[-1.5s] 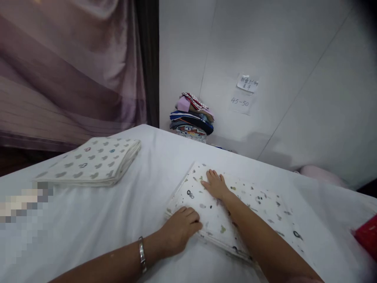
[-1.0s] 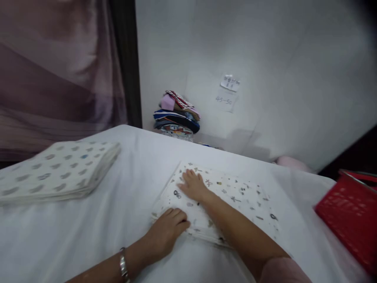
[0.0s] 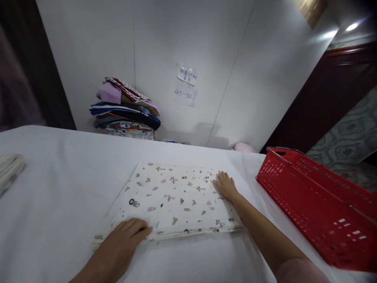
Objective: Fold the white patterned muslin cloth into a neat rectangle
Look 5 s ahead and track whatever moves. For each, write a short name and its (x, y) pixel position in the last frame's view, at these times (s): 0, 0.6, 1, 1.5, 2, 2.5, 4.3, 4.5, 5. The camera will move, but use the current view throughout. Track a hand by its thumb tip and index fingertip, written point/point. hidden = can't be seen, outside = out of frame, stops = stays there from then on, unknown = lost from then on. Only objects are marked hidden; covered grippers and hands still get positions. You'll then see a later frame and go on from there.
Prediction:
white patterned muslin cloth: (175, 199) (175, 199) (175, 199) (175, 199) (175, 199) (175, 199) (175, 199) (184, 206) (203, 205)
left hand: (133, 237)/(153, 232) (136, 239)/(154, 235) (138, 243)/(152, 237) (142, 241)/(151, 239) (144, 240)/(148, 242) (128, 243)/(149, 233) (131, 196)/(129, 203) (131, 195)/(130, 203) (201, 168)/(196, 170)
right hand: (214, 182)/(218, 175) (190, 178)/(195, 170) (168, 180)/(174, 170) (128, 200)/(137, 182) (121, 219)/(125, 197) (205, 224)/(202, 206) (173, 191)/(177, 175) (170, 195)/(174, 182) (205, 173)/(197, 169)

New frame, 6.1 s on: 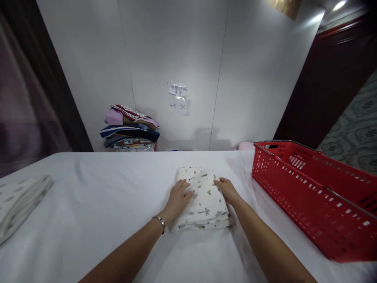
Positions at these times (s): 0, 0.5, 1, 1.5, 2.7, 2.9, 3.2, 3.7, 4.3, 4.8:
white patterned muslin cloth: (201, 198) (202, 198) (202, 197) (202, 197) (202, 197) (202, 197) (200, 197) (173, 202) (175, 198) (179, 208)
left hand: (192, 191)/(191, 185) (191, 195)/(189, 188) (192, 197)/(191, 190) (192, 197)/(191, 190) (192, 198)/(192, 191) (191, 198)/(190, 189) (188, 198)/(182, 189) (156, 187)/(155, 181) (168, 244)/(173, 223) (138, 237)/(145, 223)
right hand: (213, 182)/(213, 184) (215, 185)/(217, 182) (217, 199)/(220, 185) (213, 175)/(219, 167) (202, 185)/(206, 176) (207, 197)/(210, 186) (216, 205)/(219, 194) (204, 199)/(204, 189) (205, 187)/(208, 188) (215, 221)/(218, 222)

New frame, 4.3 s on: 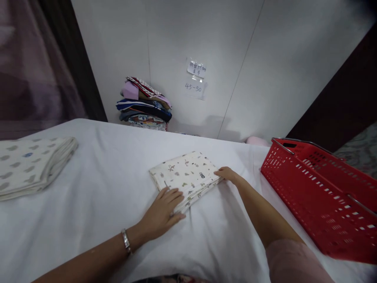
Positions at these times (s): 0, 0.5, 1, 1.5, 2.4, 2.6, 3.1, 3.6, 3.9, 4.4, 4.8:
white patterned muslin cloth: (186, 178) (191, 187) (191, 185) (191, 187) (188, 191) (188, 191) stops
left hand: (181, 214)/(186, 199) (155, 204)/(161, 193) (166, 202)/(172, 196) (159, 202)/(169, 197) (148, 193)/(151, 195) (148, 194)/(150, 198) stops
right hand: (214, 173)/(217, 174) (223, 203)/(225, 205) (214, 215)/(208, 205) (216, 213)/(210, 205) (163, 203)/(162, 198) (152, 200)/(153, 195) (155, 192)/(154, 197) (151, 198)/(152, 198) (157, 190)/(157, 194) (151, 200)/(150, 195) (154, 196)/(152, 195)

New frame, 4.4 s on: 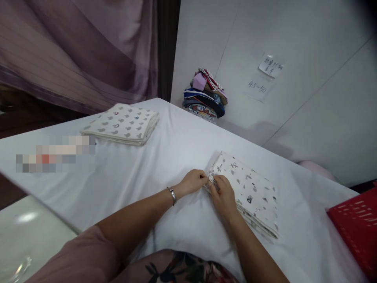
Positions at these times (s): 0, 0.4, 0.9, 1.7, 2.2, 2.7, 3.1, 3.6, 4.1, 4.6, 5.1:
right hand: (211, 184)/(210, 179) (215, 182)/(212, 180) (219, 183)/(215, 181) (214, 186)/(212, 182) (224, 185)/(220, 184) (216, 188)/(211, 185) (216, 187)/(212, 184) (215, 186)/(212, 183) (219, 183)/(215, 185) (216, 185)/(214, 181) (222, 181)/(220, 179)

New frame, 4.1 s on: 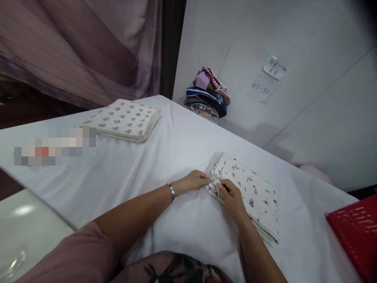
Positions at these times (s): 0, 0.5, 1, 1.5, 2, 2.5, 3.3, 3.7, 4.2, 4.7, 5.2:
left hand: (211, 182)/(209, 187) (210, 183)/(207, 187) (212, 182)/(209, 186) (211, 178)/(206, 185) (211, 175)/(204, 182) (219, 173)/(210, 177) (217, 169)/(210, 175) (228, 177)/(228, 171) (225, 182)/(226, 173) (224, 181)/(226, 176) (224, 184)/(226, 180)
right hand: (220, 184)/(216, 186) (217, 185)/(215, 182) (223, 182)/(221, 180) (214, 188)/(210, 182) (214, 189)/(210, 179) (212, 190)/(207, 180) (210, 191)/(207, 180) (209, 197)/(208, 185) (252, 229)/(252, 209) (283, 231)/(279, 243) (273, 226)/(280, 239)

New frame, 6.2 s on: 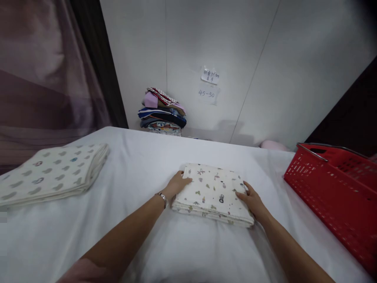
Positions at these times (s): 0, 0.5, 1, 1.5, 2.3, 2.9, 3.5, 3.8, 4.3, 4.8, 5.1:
white patterned muslin cloth: (213, 193) (198, 180) (201, 178) (200, 177) (201, 177) (201, 179) (201, 179) (201, 179) (203, 178) (200, 178) (200, 178)
left hand: (191, 178)/(185, 172) (178, 172)/(171, 166) (185, 186)/(186, 180) (196, 192)/(197, 192) (197, 193)/(197, 192) (190, 199)/(193, 191) (178, 197)/(182, 188) (180, 195)/(182, 189) (182, 171)/(179, 174) (182, 196)/(187, 187) (190, 194)/(194, 184)
right hand: (237, 190)/(243, 181) (221, 178)/(223, 170) (232, 188)/(229, 186) (228, 194)/(224, 192) (230, 192)/(226, 193) (230, 202)/(222, 193) (229, 194)/(223, 192) (230, 183)/(226, 182) (227, 164)/(225, 166) (231, 194)/(223, 190) (231, 193)/(219, 187)

